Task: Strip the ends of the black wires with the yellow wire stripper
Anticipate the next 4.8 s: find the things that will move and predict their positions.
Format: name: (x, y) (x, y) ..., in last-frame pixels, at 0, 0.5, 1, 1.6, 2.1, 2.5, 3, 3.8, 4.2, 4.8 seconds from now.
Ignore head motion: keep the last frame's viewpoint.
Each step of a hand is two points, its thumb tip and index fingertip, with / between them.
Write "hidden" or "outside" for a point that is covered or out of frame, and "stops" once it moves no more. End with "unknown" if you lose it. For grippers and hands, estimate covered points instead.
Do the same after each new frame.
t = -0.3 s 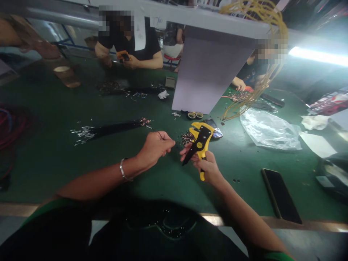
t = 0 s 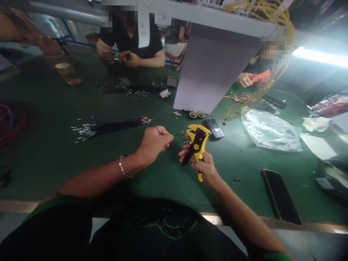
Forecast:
yellow and black wire stripper: (196, 146) (195, 147) (192, 149) (188, 149) (187, 149) (187, 149) (187, 149) (187, 148) (192, 145) (194, 151)
thin black wire: (165, 135) (164, 137) (168, 141) (169, 141) (170, 142) (170, 142) (171, 142) (171, 142) (167, 137) (164, 130)
left hand: (173, 138)/(169, 140) (175, 143)/(172, 144) (179, 148)/(176, 150) (184, 150)/(180, 151) (178, 154)/(180, 152) (178, 154)/(180, 152) (178, 153)/(179, 152) (179, 150)/(178, 150) (178, 143)/(176, 144) (173, 133)/(173, 135)
right hand: (192, 166)/(185, 149) (191, 166)/(184, 150) (188, 166)/(182, 154) (188, 163)/(188, 146) (188, 162)/(188, 147) (189, 162)/(189, 150) (189, 162)/(189, 152) (188, 160)/(189, 158) (190, 158)/(189, 152) (192, 170)/(185, 157)

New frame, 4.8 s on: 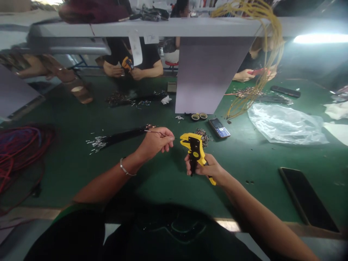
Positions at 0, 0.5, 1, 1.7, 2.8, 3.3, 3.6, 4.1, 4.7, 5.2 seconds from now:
yellow and black wire stripper: (196, 153) (197, 154) (196, 156) (196, 156) (191, 159) (192, 157) (190, 155) (196, 150) (207, 145) (209, 143)
thin black wire: (165, 136) (165, 137) (165, 137) (166, 138) (169, 133) (169, 132) (171, 131) (164, 128) (174, 138) (175, 142)
left hand: (174, 138)/(174, 139) (175, 140)/(175, 142) (177, 142)/(175, 143) (177, 143)/(176, 144) (176, 135)/(174, 135) (176, 134)/(175, 135) (177, 134)/(175, 135) (172, 130)/(169, 131) (181, 140)/(177, 143) (183, 144)/(179, 147)
right hand: (196, 173)/(188, 161) (196, 174)/(186, 162) (196, 176)/(186, 164) (194, 177)/(188, 168) (187, 175)/(188, 169) (187, 173)/(188, 168) (187, 171)/(188, 167) (191, 167)/(192, 161) (200, 162)/(195, 148) (202, 161)/(197, 148)

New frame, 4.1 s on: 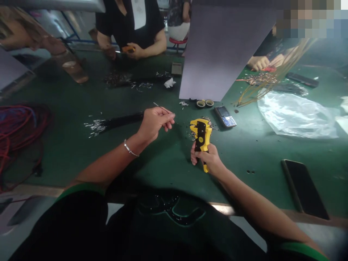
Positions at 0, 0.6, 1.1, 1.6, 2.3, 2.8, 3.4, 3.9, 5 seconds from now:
yellow and black wire stripper: (202, 138) (215, 133) (218, 131) (209, 136) (200, 144) (200, 144) (200, 145) (200, 146) (196, 144)
thin black wire: (169, 113) (179, 124) (180, 129) (173, 118) (172, 118) (173, 118) (173, 118) (173, 119) (177, 120)
left hand: (177, 116)/(174, 117) (186, 127)/(182, 130) (189, 131)/(183, 134) (181, 120)/(178, 123) (181, 119)/(177, 121) (183, 120)/(178, 122) stops
right hand: (195, 155)/(196, 149) (206, 150)/(201, 136) (208, 150)/(203, 136) (203, 155)/(197, 141) (197, 164)/(190, 151) (196, 164)/(189, 151) (194, 162)/(191, 153) (192, 161)/(192, 157) (188, 156)/(191, 152)

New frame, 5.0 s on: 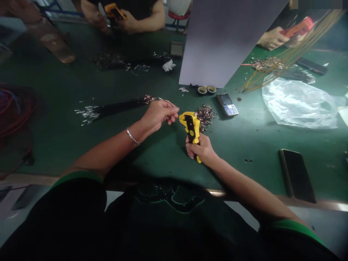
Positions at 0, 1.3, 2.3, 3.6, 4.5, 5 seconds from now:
yellow and black wire stripper: (192, 132) (195, 133) (196, 135) (189, 140) (195, 131) (180, 141)
left hand: (180, 109)/(175, 111) (180, 107)/(175, 110) (181, 111)/(177, 114) (174, 111)/(171, 114) (171, 102)/(169, 106) (177, 108)/(175, 113)
right hand: (185, 145)/(188, 141) (189, 151)/(187, 140) (186, 149)/(189, 146) (184, 158)/(183, 152) (190, 142)/(190, 134) (185, 144)/(185, 137)

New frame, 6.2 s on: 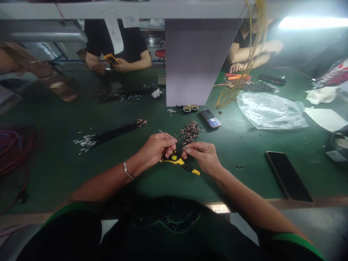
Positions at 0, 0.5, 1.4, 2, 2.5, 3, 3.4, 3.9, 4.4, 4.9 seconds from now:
yellow and black wire stripper: (179, 160) (179, 160) (174, 158) (176, 157) (195, 140) (193, 148) (191, 146) (186, 142) stops
thin black wire: (176, 141) (175, 140) (161, 129) (157, 125) (158, 127) (161, 128) stops
left hand: (178, 141)/(174, 143) (174, 137)/(173, 139) (163, 127)/(161, 129) (158, 122)/(156, 124) (160, 125)/(158, 126) (163, 126)/(162, 126) (165, 127)/(163, 127) (163, 126)/(163, 126) (165, 128)/(163, 127) (165, 128)/(162, 128)
right hand: (185, 151)/(185, 149) (186, 149)/(185, 148) (175, 166)/(176, 152) (184, 165)/(181, 155) (198, 155)/(191, 145) (195, 167)/(187, 153) (192, 167)/(182, 152) (185, 162)/(176, 150) (183, 161)/(176, 151) (183, 160)/(177, 151)

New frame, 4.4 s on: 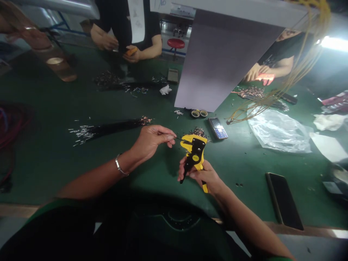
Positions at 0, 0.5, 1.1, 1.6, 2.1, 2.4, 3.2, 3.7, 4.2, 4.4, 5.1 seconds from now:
yellow and black wire stripper: (195, 157) (196, 157) (197, 157) (197, 158) (195, 158) (193, 157) (199, 155) (193, 158) (192, 158) (206, 152) (197, 157)
thin black wire: (173, 136) (173, 136) (174, 137) (175, 138) (175, 138) (173, 138) (171, 134) (176, 143) (176, 144) (179, 142) (176, 141)
left hand: (175, 137)/(173, 135) (175, 137)/(172, 135) (176, 138)/(172, 136) (176, 138)/(173, 136) (175, 138)/(173, 136) (176, 139)/(174, 137) (164, 126)/(165, 124) (176, 144)/(179, 148) (173, 145)/(175, 150) (173, 143)/(175, 148) (175, 143)/(181, 144)
right hand: (189, 176)/(183, 163) (190, 175)/(183, 163) (189, 173)/(186, 166) (187, 172)/(188, 168) (185, 170)/(188, 168) (186, 169)/(188, 167) (189, 165)/(192, 163) (185, 170)/(187, 167) (186, 170)/(188, 166) (192, 164)/(195, 161) (188, 172)/(187, 164)

